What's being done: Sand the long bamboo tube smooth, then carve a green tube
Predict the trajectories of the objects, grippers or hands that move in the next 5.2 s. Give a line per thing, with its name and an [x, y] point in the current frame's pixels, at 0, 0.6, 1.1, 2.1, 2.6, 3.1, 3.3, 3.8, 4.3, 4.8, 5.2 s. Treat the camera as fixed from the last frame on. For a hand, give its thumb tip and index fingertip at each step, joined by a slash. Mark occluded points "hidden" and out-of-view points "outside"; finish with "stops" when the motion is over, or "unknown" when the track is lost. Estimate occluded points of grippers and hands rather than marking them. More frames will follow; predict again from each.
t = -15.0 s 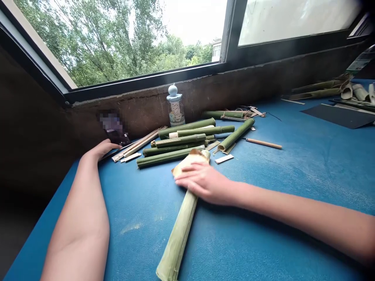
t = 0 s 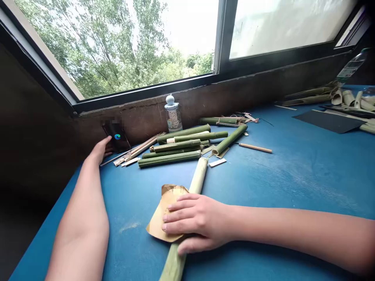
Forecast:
tan sandpaper sheet: [169, 212] [187, 179] [191, 167] [189, 168] [182, 187] [165, 257] [188, 179] [184, 177] [179, 189] [180, 186] [175, 207]
long pale bamboo tube: [189, 214] [188, 220] [179, 213] [180, 225] [177, 235] [187, 236] [187, 232] [187, 219] stops
right hand: [179, 254]/[165, 232] [188, 193]/[177, 186] [189, 181]/[180, 172] [182, 185]/[176, 188] [177, 207]/[169, 207] [179, 264]/[161, 260] [183, 212]/[171, 212] [183, 198]/[173, 200] [183, 217]/[170, 213] [184, 205]/[171, 203] [183, 236]/[166, 231]

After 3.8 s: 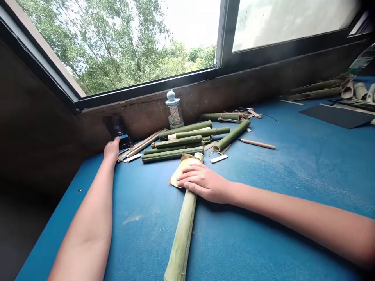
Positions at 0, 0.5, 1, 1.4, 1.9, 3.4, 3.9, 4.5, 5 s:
tan sandpaper sheet: [185, 172] [180, 184] [181, 181] [176, 201] [177, 197] [185, 182] [187, 173] [166, 236] [176, 203]
long pale bamboo tube: [187, 212] [188, 213] [189, 211] [188, 210] [188, 210] [191, 215] [191, 207] [191, 208] [190, 205]
left hand: [122, 141]/[117, 141] [123, 141]/[117, 141] [126, 136]/[108, 124] [125, 135]/[112, 124] [127, 142]/[122, 135] unknown
right hand: [183, 193]/[174, 194] [184, 210]/[171, 207] [184, 199]/[172, 197] [183, 228]/[167, 223] [182, 222]/[169, 219] [186, 205]/[174, 204] [189, 189]/[179, 189] [181, 248]/[167, 253] [187, 217]/[173, 218]

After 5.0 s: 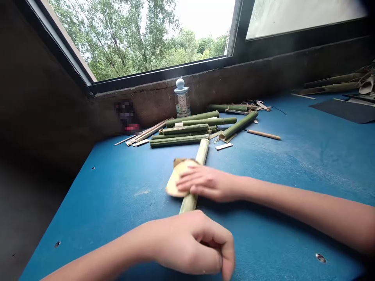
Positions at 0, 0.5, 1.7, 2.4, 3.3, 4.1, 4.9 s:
tan sandpaper sheet: [182, 177] [187, 155] [173, 187] [199, 143] [213, 136] [201, 148] [203, 145]
left hand: [217, 271]/outside [191, 253]/[196, 264] [205, 264]/[201, 273] [204, 267]/[207, 278] [181, 220]/[168, 226] [181, 223]/[171, 227] [182, 224]/[168, 232]
right hand: [192, 188]/[179, 190] [192, 167]/[182, 167] [184, 193]/[174, 196] [200, 149]/[195, 149] [207, 142]/[200, 138] [193, 161]/[186, 164] [194, 163]/[184, 164]

